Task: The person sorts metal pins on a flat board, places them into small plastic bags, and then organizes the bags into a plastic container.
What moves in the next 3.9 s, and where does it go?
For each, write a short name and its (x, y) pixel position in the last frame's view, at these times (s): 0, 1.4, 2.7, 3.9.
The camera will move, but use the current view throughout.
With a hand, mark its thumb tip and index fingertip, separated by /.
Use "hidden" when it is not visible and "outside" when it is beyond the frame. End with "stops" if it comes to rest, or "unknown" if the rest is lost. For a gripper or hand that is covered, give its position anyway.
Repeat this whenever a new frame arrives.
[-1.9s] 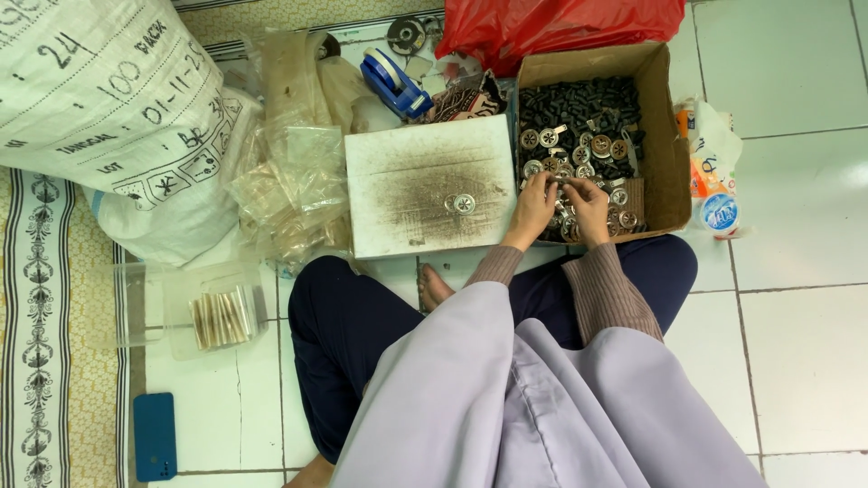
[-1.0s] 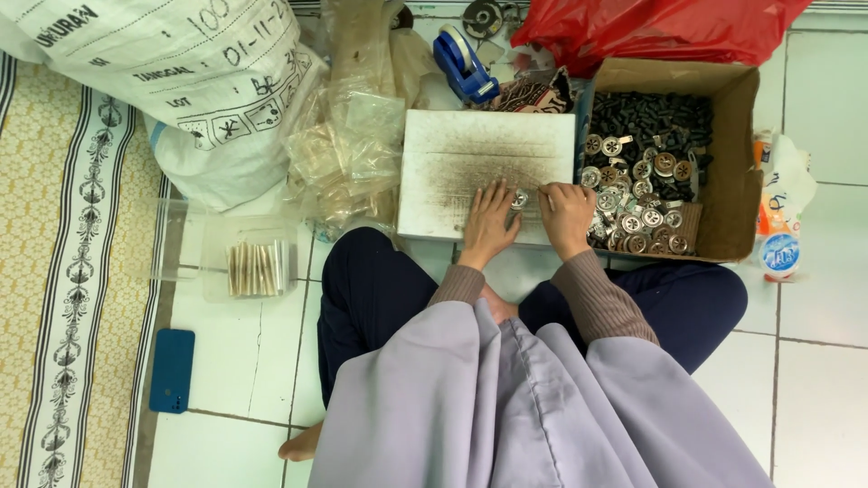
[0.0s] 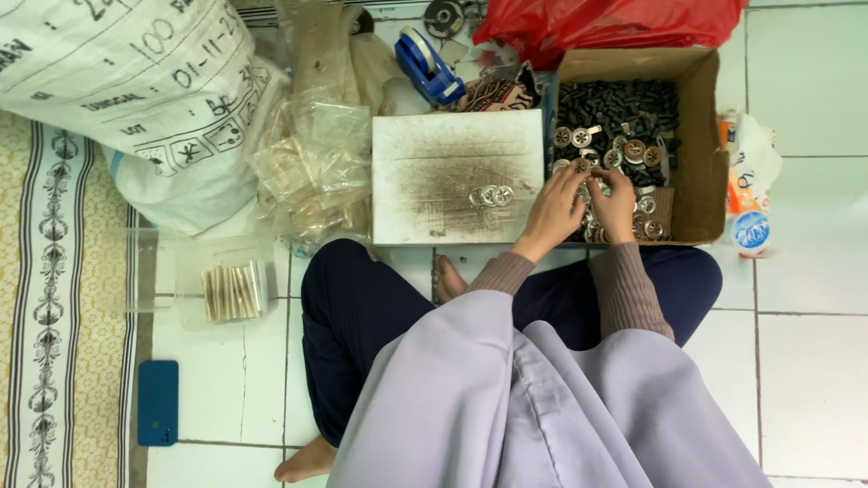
round silver metal pin: hidden (599, 179) (603, 180) (510, 183)
left hand: (582, 195)/(589, 175) (593, 186)/(591, 168) (602, 181)/(602, 180) (486, 194)/(483, 169)
right hand: (588, 177)/(592, 171) (611, 181)/(608, 182) (609, 179)/(609, 175) (534, 177)/(525, 161)

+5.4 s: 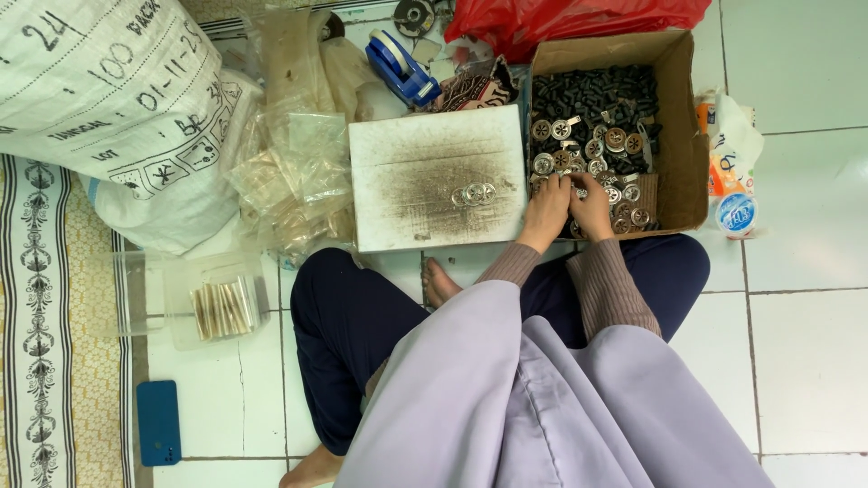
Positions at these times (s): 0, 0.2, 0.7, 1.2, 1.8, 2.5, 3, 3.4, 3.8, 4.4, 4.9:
round silver metal pin: hidden hidden hidden hidden (569, 175) (486, 187) stops
left hand: (560, 195)/(565, 182) (568, 191)/(572, 172) (572, 194)/(569, 182) (578, 191)/(575, 170) (560, 177)/(562, 171) (470, 202)/(468, 185) (465, 198)/(455, 188) (469, 203)/(462, 183) (472, 196)/(459, 175) (549, 219)/(554, 189) (546, 210)/(549, 201)
right hand: (572, 185)/(568, 173) (575, 180)/(572, 173) (579, 177)/(572, 184) (578, 179)/(577, 179) (571, 178)/(569, 171) (486, 191)/(480, 185) (489, 200)/(488, 182) (487, 199)/(485, 186) (528, 182)/(529, 168) (558, 210)/(559, 182) (550, 207)/(556, 191)

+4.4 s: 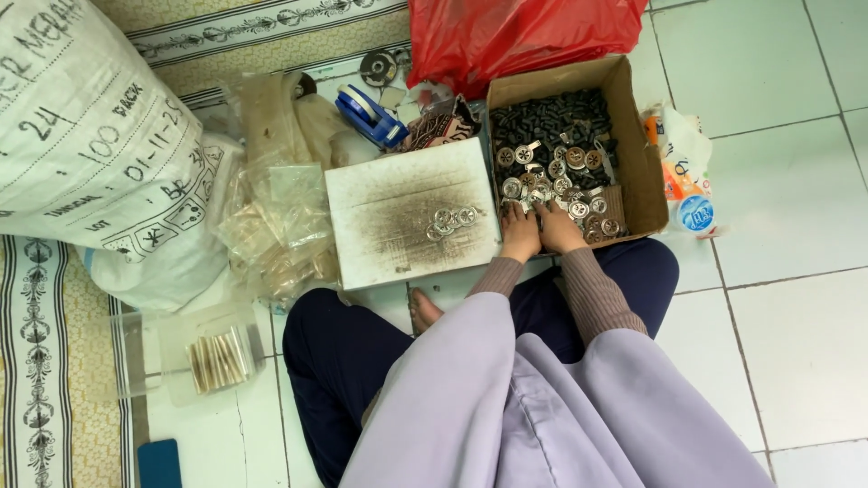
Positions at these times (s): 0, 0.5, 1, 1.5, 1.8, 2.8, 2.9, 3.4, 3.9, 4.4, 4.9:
round silver metal pin: hidden hidden hidden hidden (537, 198) (533, 194) (533, 194) (482, 199) (433, 203) stops
round silver metal pin: hidden hidden hidden hidden (546, 197) (543, 191) (543, 192) (506, 196) (469, 193) (463, 199) (462, 200)
left hand: (529, 239)/(530, 211) (525, 231)/(528, 222) (526, 231)/(529, 220) (542, 214)/(546, 204) (536, 204)/(536, 203) (534, 196)/(529, 190) (536, 195)/(531, 189) (459, 211)/(457, 198) (439, 219)/(433, 205) (434, 222)/(432, 209) (459, 201)/(453, 187)
right hand: (537, 229)/(535, 203) (528, 227)/(532, 212) (523, 227)/(536, 210) (558, 191)/(555, 185) (545, 201)/(547, 189) (543, 191)/(542, 186) (543, 194)/(542, 193) (507, 195)/(508, 194) (470, 196)/(474, 188) (465, 198)/(472, 187) (575, 177)/(574, 177)

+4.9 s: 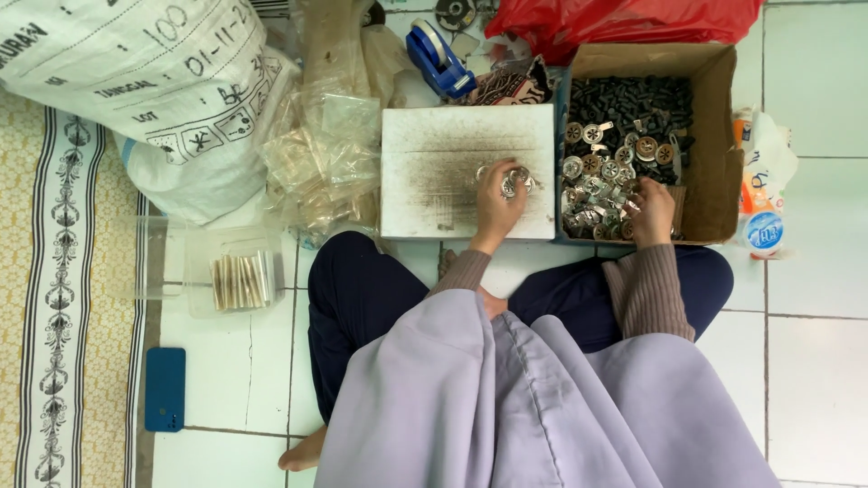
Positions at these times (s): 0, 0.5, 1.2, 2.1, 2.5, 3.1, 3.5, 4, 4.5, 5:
left hand: (522, 179)/(520, 162) (578, 218)/(583, 191) (578, 208)/(577, 204) (588, 205)/(588, 192) (580, 220)/(585, 208) (595, 205)/(604, 189) (586, 202)/(595, 181) (576, 216)/(579, 202) (585, 203)/(591, 180) (594, 212)/(593, 181)
right hand: (644, 177)/(642, 177) (590, 228)/(606, 190) (590, 213)/(597, 193) (597, 188)/(612, 182) (594, 221)/(607, 208) (587, 219)/(593, 210) (605, 198)/(610, 189) (583, 214)/(602, 195) (608, 187)/(617, 173) (600, 197)/(612, 178)

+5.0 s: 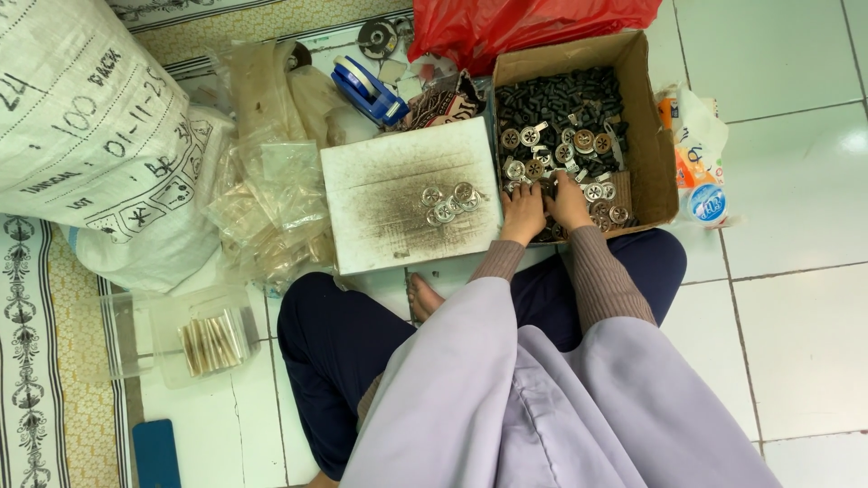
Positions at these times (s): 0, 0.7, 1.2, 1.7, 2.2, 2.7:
round silver metal pin: hidden (542, 174) (544, 171) (480, 184) (430, 195) (429, 195)
round silver metal pin: hidden (552, 174) (556, 173) (518, 179) (452, 187) (446, 190)
left hand: (542, 212)/(537, 181) (545, 174)/(544, 166) (548, 175)/(549, 169) (494, 173)/(492, 169) (441, 208)/(432, 193) (440, 205)/(432, 190)
right hand: (546, 196)/(554, 175) (554, 181)/(555, 165) (558, 176)/(557, 172) (525, 172)/(521, 172) (455, 182)/(459, 179) (460, 173)/(467, 168)

